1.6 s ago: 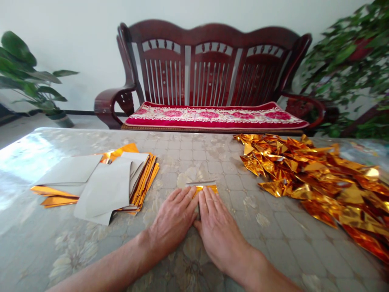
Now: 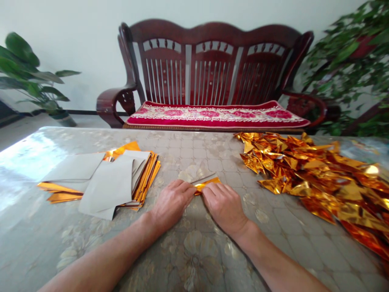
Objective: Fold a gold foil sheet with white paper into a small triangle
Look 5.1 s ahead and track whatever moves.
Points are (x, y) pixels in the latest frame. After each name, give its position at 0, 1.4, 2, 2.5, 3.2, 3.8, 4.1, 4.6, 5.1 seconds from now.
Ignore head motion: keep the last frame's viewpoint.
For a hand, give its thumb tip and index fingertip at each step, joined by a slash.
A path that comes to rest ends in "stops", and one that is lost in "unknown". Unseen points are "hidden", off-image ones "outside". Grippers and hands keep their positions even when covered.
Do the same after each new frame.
left hand: (195, 195)/(196, 195) (190, 190)/(196, 191) (187, 186)/(195, 187) (187, 186)/(194, 187) (194, 184)/(192, 188) stops
right hand: (204, 192)/(206, 197) (205, 187)/(204, 189) (207, 186)/(206, 189) (208, 185)/(208, 189) (208, 185)/(207, 189) (208, 185)/(210, 189) (209, 186)/(211, 190) (208, 184)/(210, 189) (209, 184)/(209, 184)

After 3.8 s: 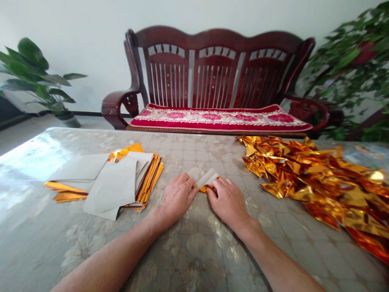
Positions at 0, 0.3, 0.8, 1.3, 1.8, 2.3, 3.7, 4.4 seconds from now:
pile of folded gold foil pieces: (317, 179) (317, 179) (317, 179) (317, 179) (317, 179) (317, 179) (317, 179) (334, 183)
left hand: (197, 187)/(194, 191) (196, 186)/(194, 190) (196, 187)/(193, 190) (195, 187)/(193, 190) (195, 188)/(194, 186) (198, 196)/(205, 192) (205, 206)/(213, 195) (204, 205)/(213, 194)
right hand: (210, 187)/(212, 192) (211, 189)/(213, 193) (211, 187)/(212, 192) (211, 187)/(211, 187) (211, 185)/(212, 189) (210, 185)/(213, 188) (222, 181)/(216, 174) (244, 156)/(243, 155)

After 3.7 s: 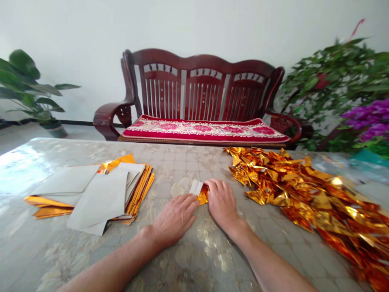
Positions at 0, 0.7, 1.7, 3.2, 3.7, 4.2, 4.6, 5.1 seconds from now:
pile of folded gold foil pieces: (298, 191) (299, 188) (314, 195) (315, 184) (313, 185) (314, 184) (314, 183) (286, 173)
right hand: (210, 190)/(205, 184) (230, 166)/(230, 165) (250, 173)/(249, 168) (290, 196)/(287, 191) unknown

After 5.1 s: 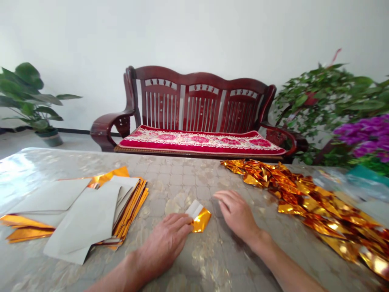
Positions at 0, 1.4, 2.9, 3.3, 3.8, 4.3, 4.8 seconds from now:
gold foil sheet with white paper backing: (198, 217) (193, 224) (193, 229) stops
left hand: (186, 234)/(197, 232) (190, 240)/(189, 240) (188, 232)/(194, 223) (188, 231)/(193, 223) (189, 231)/(192, 223) stops
right hand: (223, 200)/(214, 197) (198, 216)/(196, 212) (199, 221)/(195, 215) (198, 222)/(193, 214) (197, 224)/(191, 215) stops

